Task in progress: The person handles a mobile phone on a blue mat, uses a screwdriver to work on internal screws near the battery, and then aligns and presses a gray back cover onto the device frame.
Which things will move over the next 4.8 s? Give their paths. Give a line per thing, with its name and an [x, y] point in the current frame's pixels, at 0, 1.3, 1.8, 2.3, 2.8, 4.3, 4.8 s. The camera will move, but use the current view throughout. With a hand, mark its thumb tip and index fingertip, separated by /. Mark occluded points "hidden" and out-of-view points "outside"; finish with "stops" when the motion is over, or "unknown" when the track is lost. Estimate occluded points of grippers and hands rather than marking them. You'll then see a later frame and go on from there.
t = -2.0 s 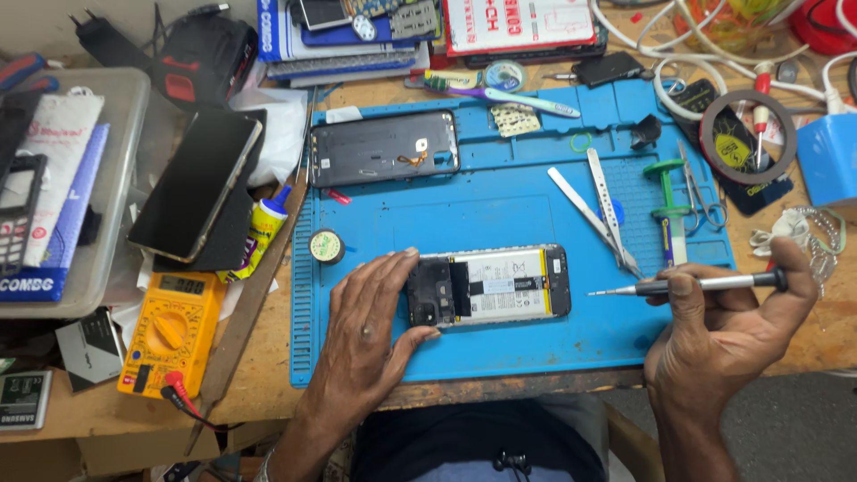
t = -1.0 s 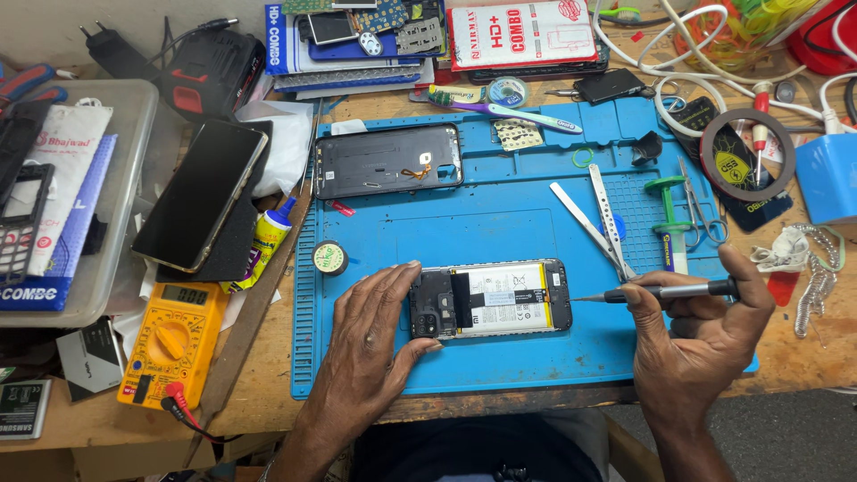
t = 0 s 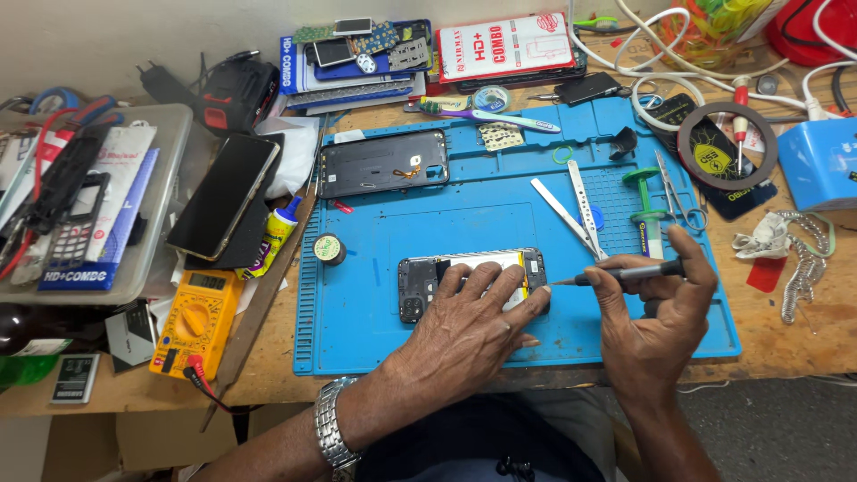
precision screwdriver: [627, 273] [534, 269] [522, 266] [525, 265] [528, 281] hidden hidden
left hand: [535, 346]/[545, 292] [410, 327]/[399, 267] [432, 351]/[435, 287] [436, 352]/[436, 285] [443, 358]/[441, 288] [355, 324]/[345, 293] [345, 319]/[332, 290]
right hand: [592, 272]/[666, 238] [541, 281]/[563, 236] [548, 280]/[561, 229] [546, 277]/[574, 230] [553, 293]/[564, 235] [476, 203]/[480, 189] [445, 203]/[441, 193]

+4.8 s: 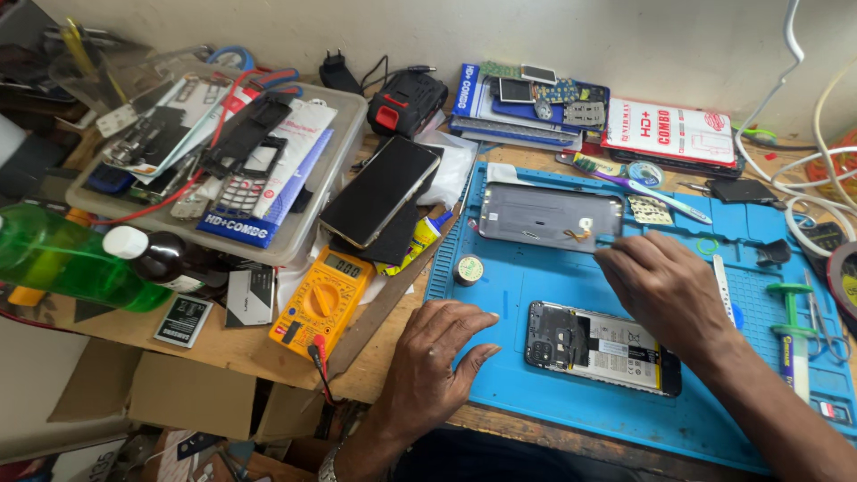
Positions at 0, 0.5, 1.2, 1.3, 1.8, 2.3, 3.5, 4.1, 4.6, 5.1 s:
gray phone back cover: [550, 218] [587, 284] [585, 298] [586, 295] [576, 253] [576, 223] [566, 202] [571, 222] [573, 236] [575, 246]
small white strip: [530, 236] [563, 308] hidden hidden hidden hidden hidden hidden hidden hidden
left hand: [495, 351]/[493, 319] [514, 295]/[508, 226] [526, 297]/[527, 251] [525, 297]/[525, 251] [522, 264]/[521, 216] [521, 237]/[516, 187] [513, 215]/[512, 167] [513, 234]/[510, 189] [517, 246]/[513, 202] [520, 255]/[514, 212]
right hand: [604, 268]/[604, 257] [653, 344]/[652, 326] [592, 341]/[564, 317] [592, 341]/[569, 313] [598, 284]/[570, 265] [592, 247]/[576, 235] [563, 210]/[570, 205] [584, 235]/[569, 220] [591, 254]/[574, 249] [581, 263]/[580, 253]

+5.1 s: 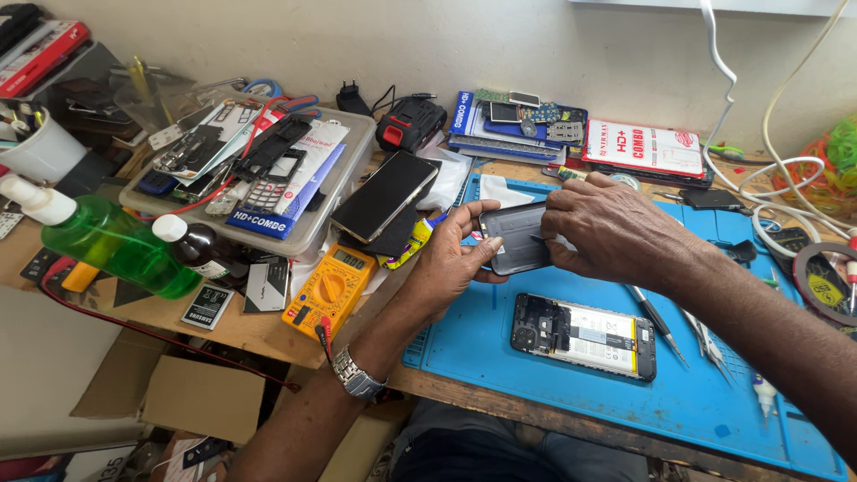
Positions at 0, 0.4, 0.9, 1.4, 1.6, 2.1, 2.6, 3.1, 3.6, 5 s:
gray phone back cover: [549, 233] [528, 236] [495, 280] [561, 356] [579, 404] [580, 408] [580, 394] [598, 396] [594, 393] [589, 403]
left hand: [500, 240]/[497, 205] [484, 246]/[482, 210] [475, 326]/[448, 275] [523, 387]/[497, 305] [497, 372]/[521, 344] [514, 409]/[529, 392] [524, 417]/[543, 402] [518, 393]/[531, 363] [512, 397]/[530, 362] [550, 397]/[544, 377]
right hand: [554, 247]/[554, 240] [581, 249]/[581, 238] [600, 284]/[591, 271] [599, 357]/[585, 328] [601, 386]/[580, 368] [575, 382]/[574, 371] [562, 372]/[558, 355] [548, 347]/[553, 342] [548, 345]/[555, 337] [582, 400]/[579, 378]

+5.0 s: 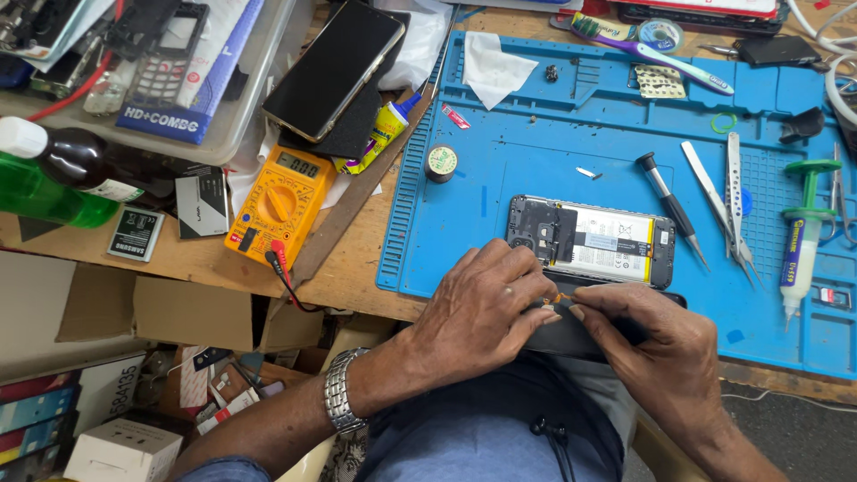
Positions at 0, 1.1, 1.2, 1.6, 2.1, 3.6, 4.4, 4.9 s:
right hand: [587, 314]/[585, 291] [578, 330]/[586, 286] [578, 331]/[588, 289] [567, 316]/[572, 307] [565, 320]/[575, 315] [587, 343]/[568, 302] [594, 339]/[593, 302] [578, 311]/[585, 301]

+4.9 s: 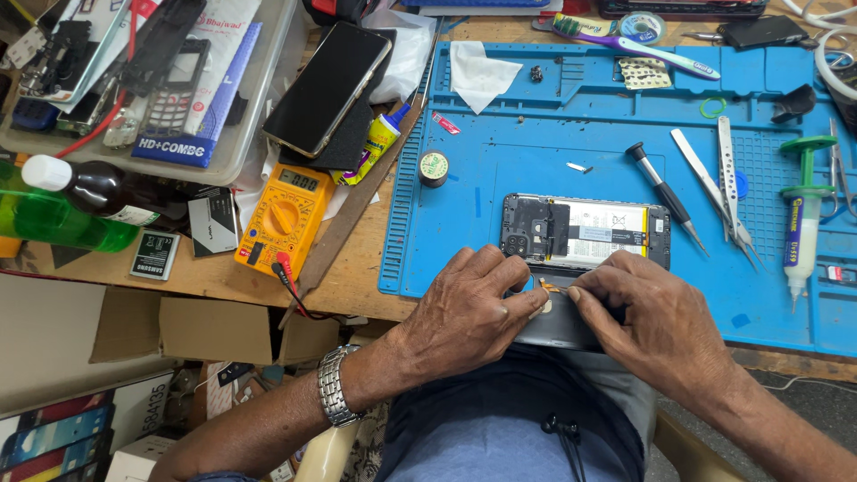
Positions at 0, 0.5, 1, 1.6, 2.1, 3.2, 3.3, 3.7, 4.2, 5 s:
gray phone back cover: [592, 312] [588, 311] [589, 312] [591, 312] [592, 314] [592, 309] [592, 309] [595, 306] [590, 310] [604, 300]
left hand: [536, 315]/[537, 299] [537, 315]/[548, 292] [539, 322]/[549, 295] [539, 327]/[550, 296] [538, 313]/[551, 275] [519, 324]/[539, 277] [515, 323]/[538, 278] [517, 321]/[536, 276] [518, 330]/[537, 275] [510, 305]/[523, 286]
right hand: [574, 299]/[581, 289] [568, 296]/[583, 293] [599, 315]/[578, 285] [611, 329]/[568, 286] [614, 336]/[566, 287] [613, 330]/[564, 276] [604, 328]/[569, 279] [595, 329]/[562, 281] [601, 313]/[575, 274] [679, 285]/[661, 247]

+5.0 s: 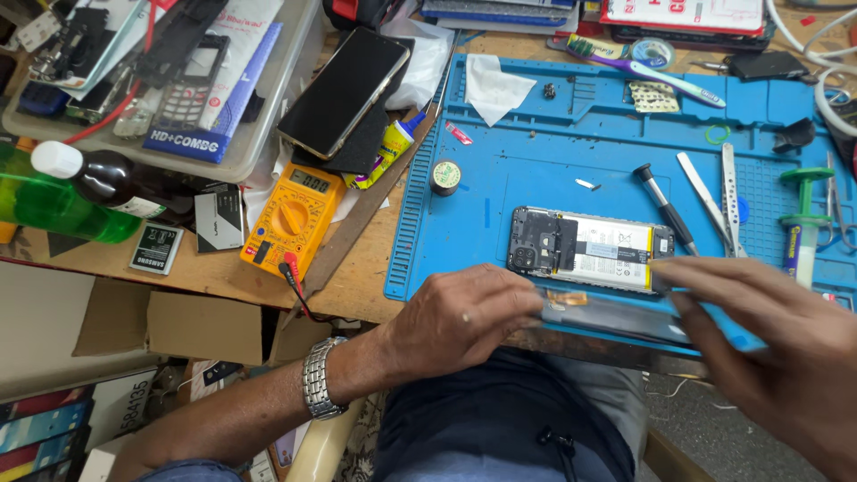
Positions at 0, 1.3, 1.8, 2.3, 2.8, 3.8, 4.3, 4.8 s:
gray phone back cover: [616, 319] [634, 220] [634, 214] [639, 222] [639, 222] [660, 233] [630, 246] [615, 230]
left hand: [521, 319]/[535, 300] [556, 212]/[564, 196] [547, 206]/[556, 196] [549, 214]/[557, 203] [547, 224]/[560, 207] [541, 253]/[573, 236] [521, 243]/[544, 225] [511, 244]/[531, 212]
right hand: [687, 309]/[671, 271] [626, 214]/[637, 186] [598, 229]/[603, 212] [603, 245]/[596, 234] [625, 267]/[636, 254] [603, 251]/[596, 244] [573, 262]/[572, 256] [556, 269]/[578, 260]

